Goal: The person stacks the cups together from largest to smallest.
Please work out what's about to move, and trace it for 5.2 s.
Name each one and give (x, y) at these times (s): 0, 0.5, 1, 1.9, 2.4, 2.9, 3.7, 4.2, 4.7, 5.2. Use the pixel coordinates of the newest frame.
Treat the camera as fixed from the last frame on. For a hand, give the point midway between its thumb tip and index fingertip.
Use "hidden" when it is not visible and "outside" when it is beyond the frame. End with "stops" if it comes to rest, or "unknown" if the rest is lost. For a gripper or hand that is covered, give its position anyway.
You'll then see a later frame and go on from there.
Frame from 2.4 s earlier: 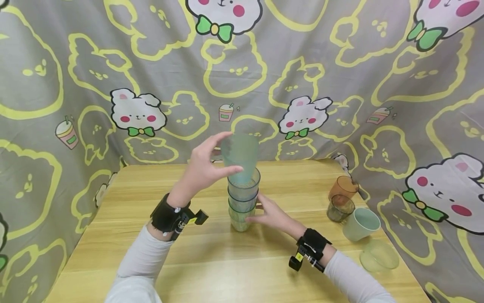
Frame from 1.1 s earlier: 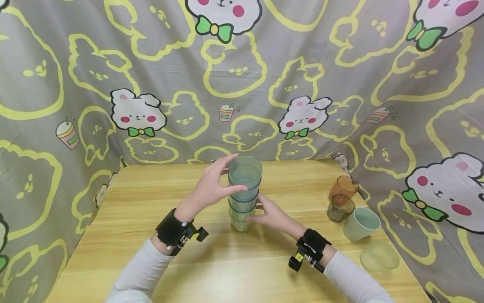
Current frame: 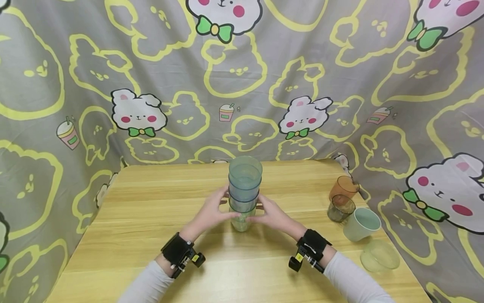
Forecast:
translucent orange cup: (343, 190) (343, 190) (343, 190) (343, 190) (343, 190) (340, 188) (335, 185) (328, 163) (313, 133) (291, 129)
left hand: (239, 201) (242, 212) stops
right hand: (246, 207) (246, 208) (246, 207) (303, 166) (335, 162) unknown

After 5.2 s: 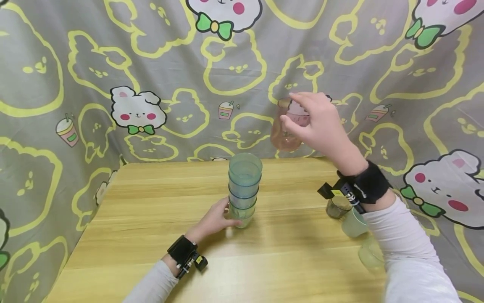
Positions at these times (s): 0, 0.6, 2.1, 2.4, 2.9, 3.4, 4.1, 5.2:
translucent orange cup: (291, 126) (249, 151) (250, 166) stops
opaque pale green cup: (355, 223) (355, 223) (355, 223) (355, 223) (355, 223) (355, 223) (361, 222) (368, 182)
right hand: (287, 106) (244, 137) (278, 155) (303, 158) (339, 168) (356, 193) (362, 214) (372, 168)

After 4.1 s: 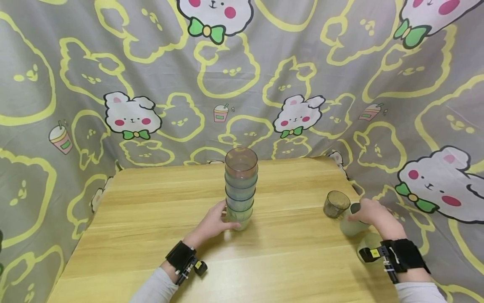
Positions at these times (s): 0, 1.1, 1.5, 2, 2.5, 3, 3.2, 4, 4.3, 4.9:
opaque pale green cup: (354, 220) (361, 181) (343, 157) (305, 132) (265, 127) (243, 143) (241, 148) (242, 155) stops
right hand: (358, 212) (366, 166) (344, 139) (303, 112) (263, 105) (236, 125) (234, 136) (240, 149) (263, 148) (316, 156)

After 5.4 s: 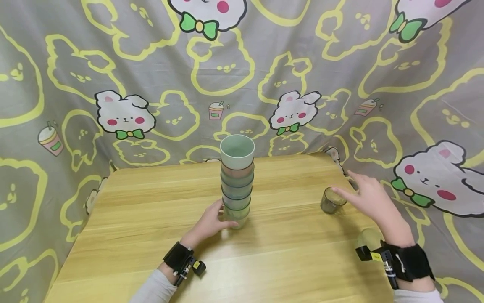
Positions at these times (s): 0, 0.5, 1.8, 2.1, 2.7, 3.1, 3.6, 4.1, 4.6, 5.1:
translucent yellow cup: (368, 242) (368, 242) (352, 235) (339, 221) (315, 188) (307, 159) (285, 129) (244, 123) (237, 138) (238, 140)
right hand: (343, 180) (357, 214) (352, 225) (337, 214) (315, 180) (305, 151) (280, 116) (235, 110) (225, 132) (236, 132)

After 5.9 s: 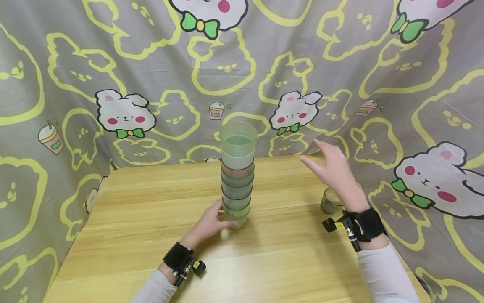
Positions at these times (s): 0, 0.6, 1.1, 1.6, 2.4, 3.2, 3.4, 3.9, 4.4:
small smoky gray cup: (331, 201) (331, 201) (331, 201) (328, 204) (319, 178) (287, 116) (277, 107) (248, 104) (236, 122)
right hand: (310, 148) (326, 180) (328, 192) (329, 194) (319, 162) (282, 103) (268, 93) (236, 91) (223, 111)

